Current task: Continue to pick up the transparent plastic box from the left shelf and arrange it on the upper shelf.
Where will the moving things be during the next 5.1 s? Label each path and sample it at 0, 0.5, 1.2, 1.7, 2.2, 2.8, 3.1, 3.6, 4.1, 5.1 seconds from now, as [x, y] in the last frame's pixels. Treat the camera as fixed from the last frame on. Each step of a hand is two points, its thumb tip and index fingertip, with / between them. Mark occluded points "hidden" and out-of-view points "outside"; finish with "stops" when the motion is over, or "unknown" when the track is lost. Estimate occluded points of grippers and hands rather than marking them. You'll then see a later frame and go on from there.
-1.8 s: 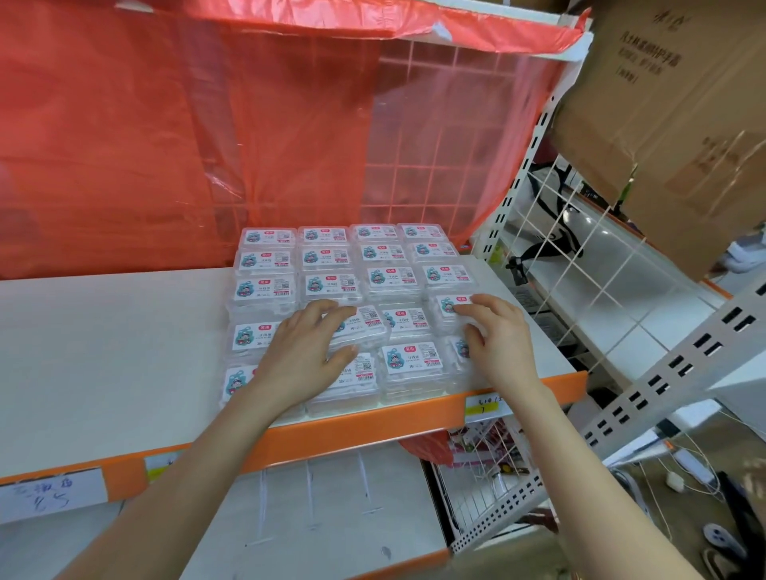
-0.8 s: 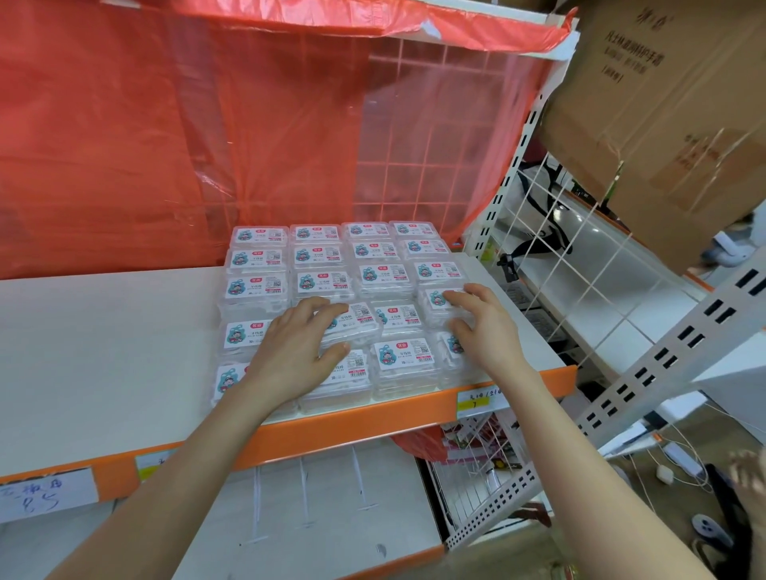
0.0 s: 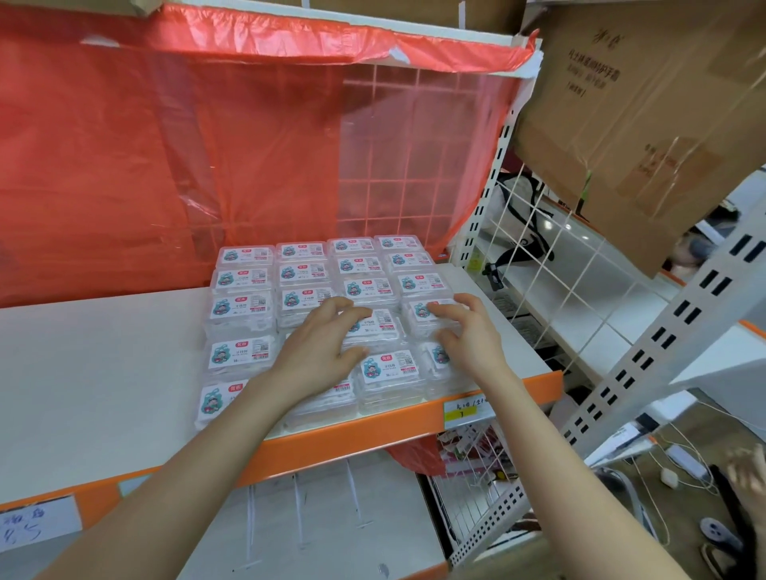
left hand: [366, 344]/[369, 304] [373, 341]/[377, 303] [393, 369]/[385, 319] [306, 336]/[298, 304] outside unknown
right hand: [444, 329]/[428, 303] [436, 332]/[428, 301] [427, 322]/[422, 304] [356, 323]/[357, 315] [2, 422]/[42, 406] outside outside outside outside outside

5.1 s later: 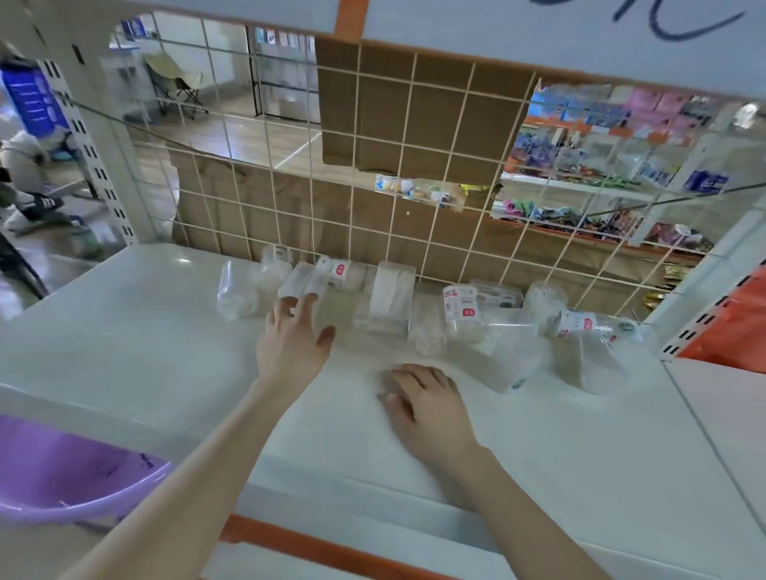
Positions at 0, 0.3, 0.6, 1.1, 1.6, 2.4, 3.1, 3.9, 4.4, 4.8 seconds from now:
clear labeled plastic box: [312, 288] [337, 309] [404, 349] [420, 363] [411, 374] [408, 385] [409, 383] [409, 380] [422, 390] [416, 396]
clear labeled plastic box: [293, 282] [293, 282] [293, 282] [293, 282] [293, 282] [305, 287] [378, 357] [452, 404] [507, 427] [510, 429]
left hand: [327, 325]/[310, 293] [319, 324]/[316, 297] [370, 357]/[385, 348] [395, 403]/[406, 369] [383, 384]/[381, 348] [298, 309]/[284, 288] [367, 390]/[372, 313] [426, 429]/[431, 350] [413, 416]/[414, 375] [415, 423]/[406, 373]
right hand: [390, 400]/[389, 395] [392, 397]/[390, 389] [430, 367]/[416, 360] [438, 362]/[440, 358] [409, 398]/[421, 345] [401, 406]/[410, 361] [406, 343]/[408, 328] [437, 433]/[451, 363] [494, 456]/[502, 412] [492, 455]/[499, 419]

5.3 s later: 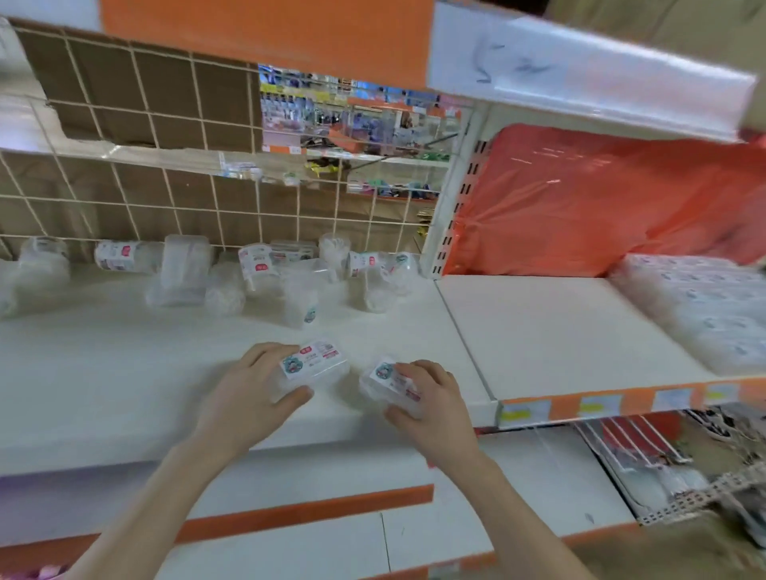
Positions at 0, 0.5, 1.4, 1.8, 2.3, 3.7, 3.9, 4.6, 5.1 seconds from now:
clear labeled plastic box: [311, 365] [496, 450] [637, 368] [649, 333] [681, 334] [682, 344] [683, 344] [673, 342] [733, 320]
clear labeled plastic box: [393, 383] [595, 476] [717, 395] [734, 343] outside outside outside outside outside
left hand: [305, 383]/[297, 341] [508, 488]/[473, 426] [649, 387]/[618, 351] [658, 345]/[633, 321] [699, 346]/[656, 321] [700, 359]/[661, 332] [701, 359]/[662, 331] [675, 354]/[663, 329] [744, 332]/[720, 307]
right hand: [387, 408]/[392, 369] [568, 487]/[573, 448] [691, 412]/[691, 390] [706, 363]/[709, 339] [755, 342]/[741, 319] outside/[749, 318] outside/[749, 316] outside/[749, 318] outside/[750, 319]

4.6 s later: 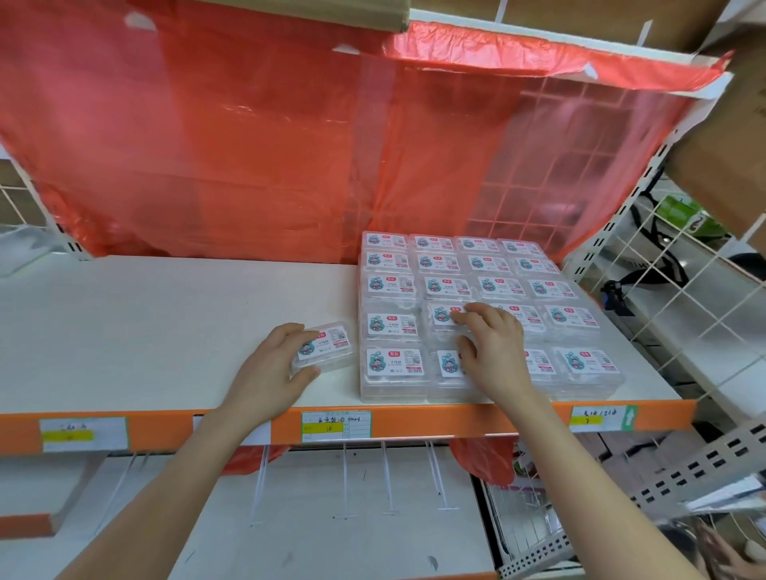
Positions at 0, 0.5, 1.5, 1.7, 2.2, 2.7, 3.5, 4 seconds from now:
clear labeled plastic box: [322, 346] [373, 317] [395, 317] [396, 315] [395, 315] [396, 315] hidden hidden
left hand: [313, 363]/[315, 327] [367, 334]/[367, 297] [395, 365]/[387, 314] [396, 369]/[389, 311] [398, 363]/[391, 308] [242, 358]/[237, 342] outside outside
right hand: [466, 334]/[453, 317] [465, 335]/[453, 318] [464, 335]/[452, 320] [464, 337]/[451, 323] [451, 325]/[451, 311] [305, 344]/[308, 339] outside outside

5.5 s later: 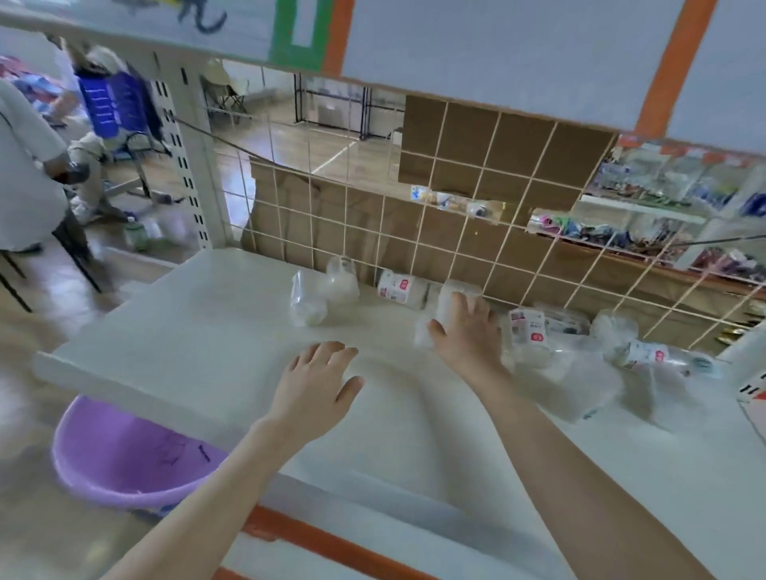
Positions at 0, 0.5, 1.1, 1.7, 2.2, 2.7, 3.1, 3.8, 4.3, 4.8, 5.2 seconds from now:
clear labeled plastic box: [458, 300] [443, 302] [382, 350] [363, 367] [360, 362] [342, 346] [339, 346] [312, 345] stops
clear labeled plastic box: hidden hidden [431, 328] [431, 328] [431, 328] [432, 328] [434, 330] [416, 332] [390, 343] [385, 403] [378, 397]
left hand: [362, 374]/[357, 342] [355, 371]/[355, 366] [361, 369]/[362, 330] [373, 391]/[367, 325] [368, 387]/[359, 329] [350, 359]/[347, 332] [345, 356]/[346, 342] [371, 356]/[376, 324] [386, 375]/[375, 311] [374, 431]/[391, 351] [368, 425]/[378, 353]
right hand: [434, 319]/[456, 297] [434, 322]/[455, 304] [413, 357]/[400, 350] [417, 355]/[391, 361] [407, 363]/[409, 344] [432, 334]/[434, 304] [429, 345]/[430, 318] [403, 340]/[427, 301] [392, 346]/[410, 323] [390, 380]/[386, 371] [373, 432]/[392, 358]

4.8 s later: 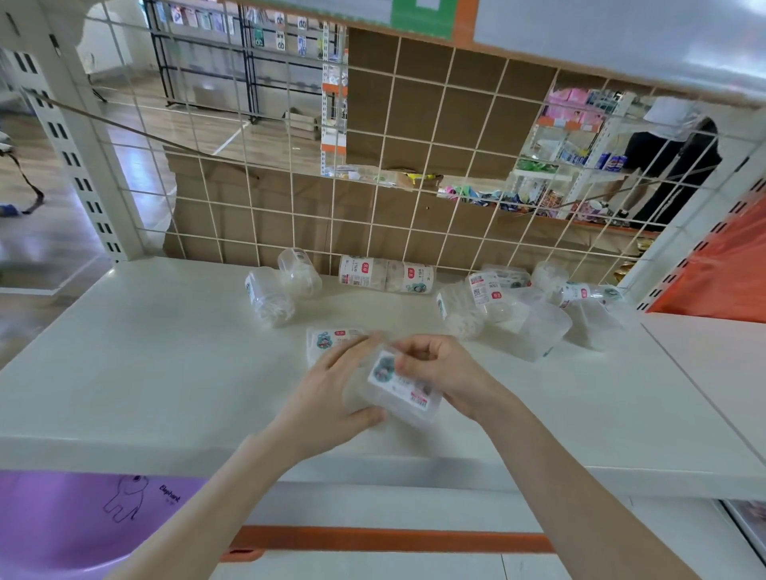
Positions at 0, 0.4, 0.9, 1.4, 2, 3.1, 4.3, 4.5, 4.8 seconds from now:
clear labeled plastic box: [334, 343] [334, 343] [343, 340] [352, 358] [692, 536] outside outside outside outside
clear labeled plastic box: [400, 384] [386, 381] [454, 384] [451, 386] [655, 491] outside outside outside outside
left hand: [393, 414]/[390, 334] [387, 409]/[367, 339] [343, 366]/[335, 339] [353, 380]/[340, 339] [591, 511]/[524, 424] outside outside outside outside
right hand: [388, 362]/[384, 354] [380, 416]/[381, 341] [440, 409]/[456, 365] [442, 407]/[452, 376] [640, 514]/[623, 452] outside outside outside outside

